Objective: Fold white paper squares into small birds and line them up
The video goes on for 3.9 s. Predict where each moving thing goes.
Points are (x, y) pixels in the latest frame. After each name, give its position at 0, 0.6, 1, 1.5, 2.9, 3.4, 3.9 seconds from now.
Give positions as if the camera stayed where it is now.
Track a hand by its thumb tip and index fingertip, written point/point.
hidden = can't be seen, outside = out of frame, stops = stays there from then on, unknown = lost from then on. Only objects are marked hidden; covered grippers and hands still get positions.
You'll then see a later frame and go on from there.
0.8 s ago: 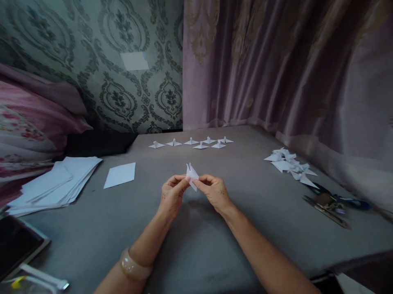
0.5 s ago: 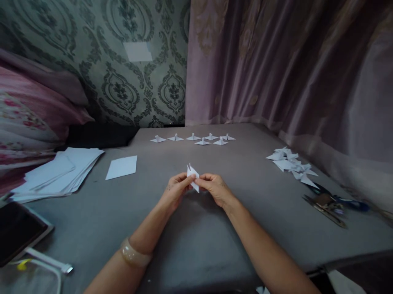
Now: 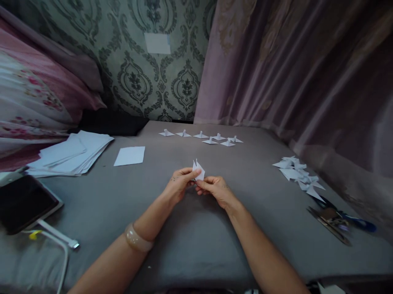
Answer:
white folded paper bird: (198, 171) (200, 169) (205, 170) (204, 173) (205, 181) (205, 182) (196, 173)
left hand: (202, 171)/(200, 174) (204, 171)/(203, 169) (207, 175)/(207, 173) (208, 176)/(208, 175) (209, 178)/(210, 178) (209, 180)/(209, 179) (197, 170)/(195, 168)
right hand: (196, 181)/(196, 186) (208, 172)/(206, 170) (208, 171)/(207, 174) (208, 173)/(208, 173) (207, 174)/(206, 176) (209, 170)/(206, 173) (206, 170)/(204, 174)

